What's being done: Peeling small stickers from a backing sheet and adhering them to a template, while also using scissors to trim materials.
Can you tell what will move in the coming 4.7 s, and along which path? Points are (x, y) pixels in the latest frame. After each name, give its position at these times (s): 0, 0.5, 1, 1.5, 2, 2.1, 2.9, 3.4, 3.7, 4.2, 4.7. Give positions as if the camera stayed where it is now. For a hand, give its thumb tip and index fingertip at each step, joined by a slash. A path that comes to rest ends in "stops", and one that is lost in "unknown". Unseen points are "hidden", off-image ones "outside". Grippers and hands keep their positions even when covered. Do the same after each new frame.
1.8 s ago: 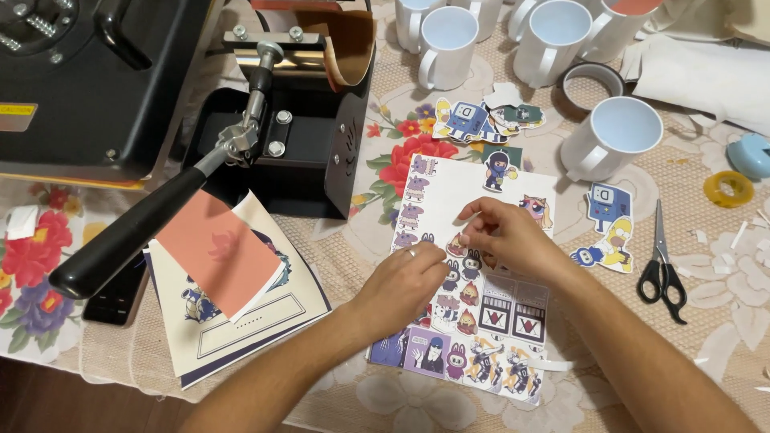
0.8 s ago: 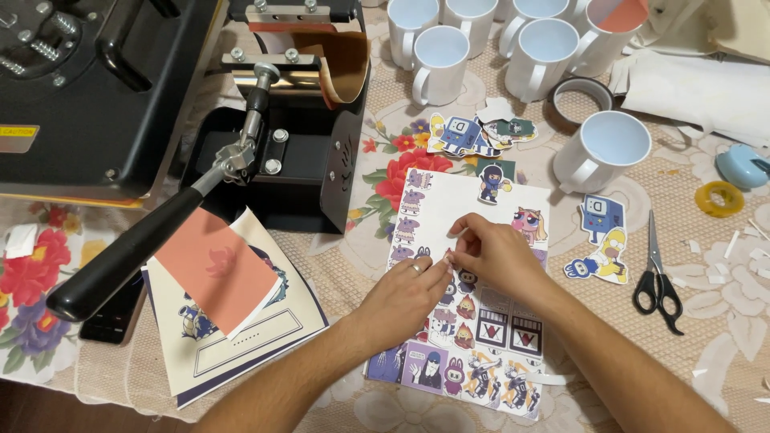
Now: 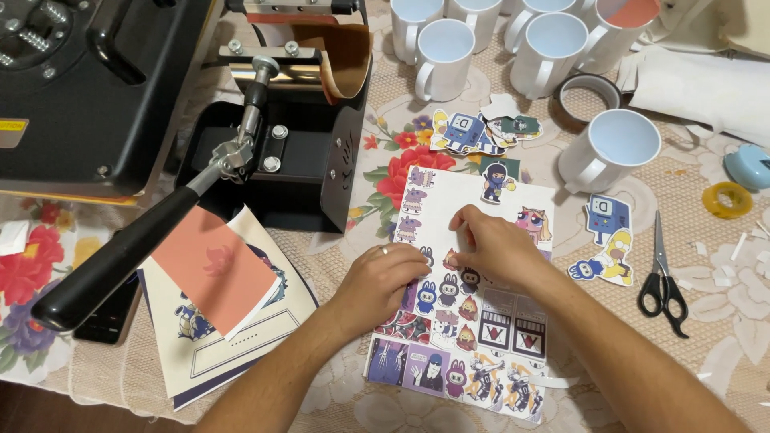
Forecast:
white tape strip: (550, 382) (550, 382) (550, 382) (550, 382) (550, 382) (550, 382) (552, 371) (585, 369) (591, 380) (604, 386) (659, 385)
small flame sticker: (452, 260) (454, 262) (467, 270) (483, 280) stops
left hand: (406, 268)/(428, 273) (416, 283)/(432, 281) (445, 316)/(460, 273) (457, 335)/(471, 279) (456, 326)/(472, 279) (457, 327)/(474, 279) (522, 373)/(532, 346) (560, 363)/(566, 358) (563, 377)/(570, 371) (571, 381)/(586, 378) (655, 385)/(652, 376)
right hand: (454, 265)/(456, 235) (458, 261)/(460, 242) (537, 231)/(550, 223) (625, 280)/(628, 273) (642, 291)/(667, 267) (647, 299)/(669, 274) (558, 390)/(561, 380) (609, 383)/(613, 362) (591, 385)/(612, 383) (610, 386)/(610, 378) (656, 383)/(657, 355)

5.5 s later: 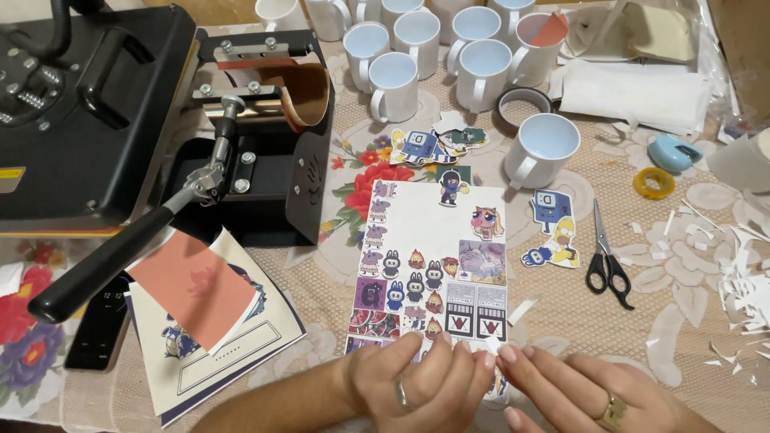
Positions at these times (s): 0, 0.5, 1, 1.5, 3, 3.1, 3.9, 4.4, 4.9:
small snippet of tape: (493, 350) (486, 349) (487, 351) (479, 356) (480, 358) (481, 355) (486, 352) (479, 344) (480, 342)
left hand: (488, 383)/(488, 357) (482, 374)/(482, 347) (480, 373)/(480, 358) (474, 371)/(474, 365) (467, 369)/(471, 358) (476, 361)/(467, 348) (479, 352)/(453, 315) (474, 342)/(450, 307) (473, 340)/(447, 300)
right hand: (516, 417)/(509, 367) (495, 409)/(495, 358) (499, 409)/(499, 391) (488, 363)/(485, 360) (485, 356)/(486, 361) (488, 356)/(487, 360) (493, 357)/(497, 354) (499, 358)/(498, 343) (521, 365)/(494, 344)

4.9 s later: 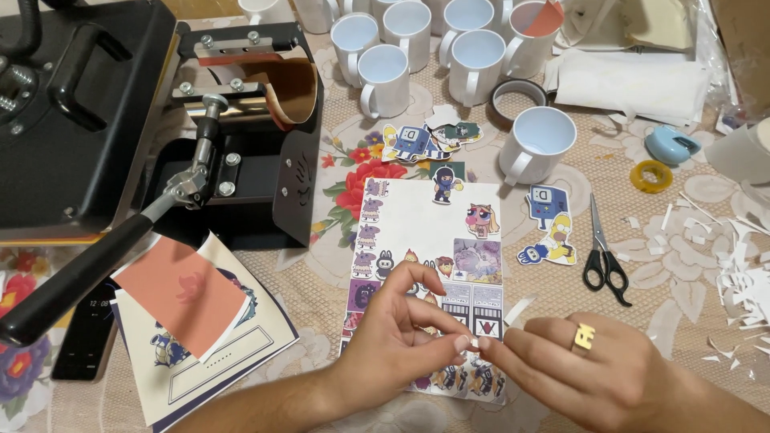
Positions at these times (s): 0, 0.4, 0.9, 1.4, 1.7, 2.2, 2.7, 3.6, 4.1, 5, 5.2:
blue bunny sticker: (533, 254) (533, 254) (533, 254) (533, 254) (533, 254) (535, 257) (536, 339) (452, 392) (409, 346) (394, 235) (394, 231)
small snippet of tape: (474, 343) (482, 351) (487, 353) (493, 375) (558, 268) (567, 266) (538, 349) hidden hidden hidden hidden
left hand: (467, 340)/(440, 300) (468, 357)/(469, 328) (477, 350)/(476, 347) (488, 368)/(484, 366) (508, 281)/(509, 277) (524, 263)/(528, 252) (527, 361)/(522, 349) (446, 390)/(442, 380) (398, 341)/(404, 334) (389, 237)/(397, 217) (393, 229)/(395, 201)
right hand: (516, 366)/(488, 346) (497, 349)/(494, 351) (497, 353)/(484, 353) (498, 375)/(500, 375) (565, 280)/(562, 276) (572, 268)/(576, 265) (551, 355)/(555, 348) (470, 398)/(462, 389) (420, 362)/(419, 349) (417, 238)/(415, 215) (401, 230)/(401, 203)

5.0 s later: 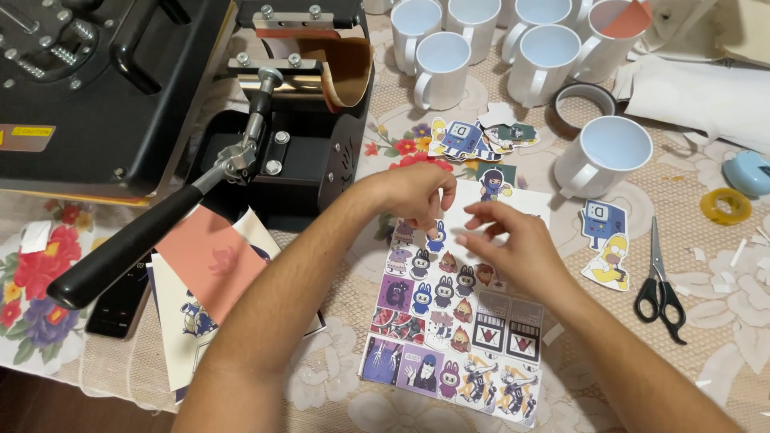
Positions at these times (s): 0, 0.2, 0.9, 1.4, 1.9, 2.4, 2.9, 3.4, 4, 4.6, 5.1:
white tape strip: (553, 333) (553, 333) (553, 333) (553, 333) (553, 333) (553, 333) (553, 333) (553, 333) (553, 333) (554, 326) (564, 316)
left hand: (430, 237)/(440, 217) (437, 230)/(443, 201) (408, 273)/(415, 258) (416, 277)/(416, 253) (418, 284)/(417, 252) (417, 273)/(423, 248) (422, 274)/(421, 250) (434, 278)/(435, 232) (437, 279)/(437, 234) (515, 305)/(509, 296) (563, 327)/(566, 315)
right hand: (462, 243)/(463, 219) (445, 233)/(447, 203) (432, 225)/(434, 204) (435, 226)/(436, 206) (436, 227)/(436, 208) (436, 230)/(435, 209) (434, 230)/(432, 208) (593, 228)/(610, 208) (647, 258)/(654, 250) (579, 332)/(580, 314) (583, 315)/(580, 314)

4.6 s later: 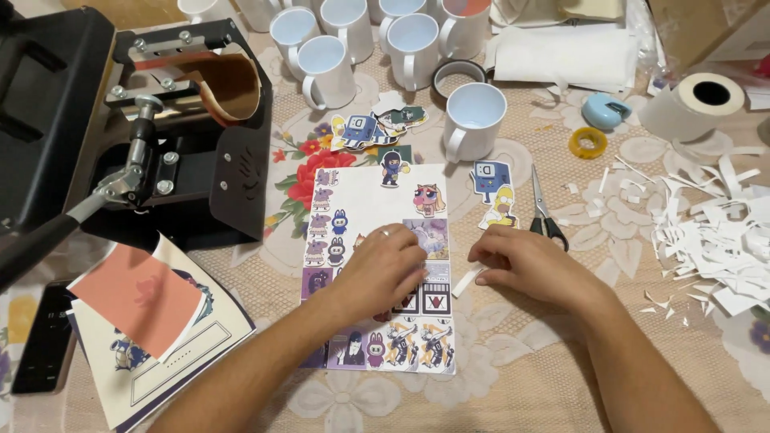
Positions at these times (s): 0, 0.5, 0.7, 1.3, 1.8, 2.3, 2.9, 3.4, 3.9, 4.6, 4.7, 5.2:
white tape strip: (466, 283) (465, 270) (465, 273) (456, 271) (454, 262) (398, 258) (421, 309) (428, 318) (438, 295) (444, 274) (439, 267) (428, 255)
left hand: (425, 271)/(421, 264) (457, 278)/(462, 268) (455, 278)/(457, 267) (446, 261)/(450, 254) (450, 269)/(446, 261) (415, 251)/(419, 248) (393, 329)/(397, 310) (394, 355)/(393, 342) (364, 314)/(367, 305) (412, 277)/(408, 274) (410, 275)/(406, 273) (399, 260)/(400, 257)
right hand: (479, 281)/(480, 265) (472, 263)/(469, 263) (475, 262)/(464, 257) (460, 280)/(455, 284) (458, 271)/(453, 270) (499, 248)/(491, 253) (622, 194)/(633, 192) (445, 307)/(450, 312) (450, 283)/(453, 293) (468, 284)/(463, 280) (472, 280)/(466, 269) (552, 251)/(558, 232)

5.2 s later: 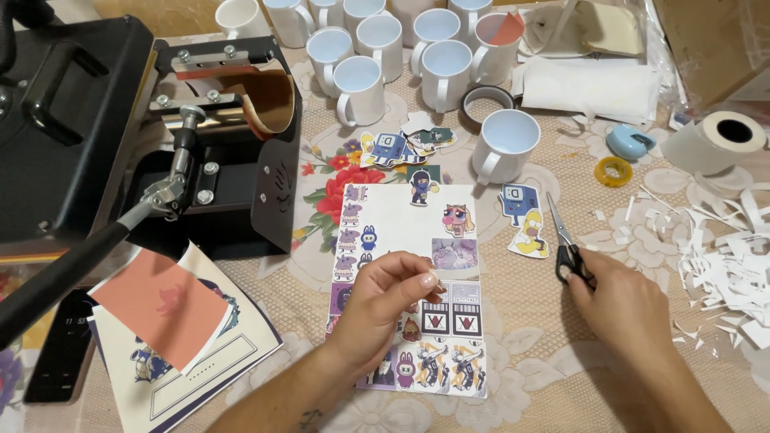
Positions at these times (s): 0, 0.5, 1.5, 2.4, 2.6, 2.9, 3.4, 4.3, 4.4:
black-handled scissors: (564, 247) (565, 245) (472, 338) (472, 320) (473, 309) (476, 307) (493, 312) (560, 227) (560, 227)
white tape strip: (457, 275) (463, 272) (444, 260) (442, 262) (414, 219) (411, 203) (402, 195) (407, 210) (402, 213)
left hand: (433, 280)/(433, 276) (439, 273)/(440, 270) (424, 264)/(423, 263) (421, 264)/(423, 263) (407, 251)/(405, 233) (423, 266)/(407, 216) (423, 263)/(397, 209) (428, 291)/(400, 226) (425, 296)/(394, 229)
right hand: (573, 276)/(577, 257) (570, 278)/(578, 278) (448, 377)/(460, 351) (454, 345)/(461, 325) (508, 329)/(485, 301) (520, 311)/(499, 289) (495, 352)/(504, 305) (507, 271)/(506, 263) (466, 289)/(467, 282)

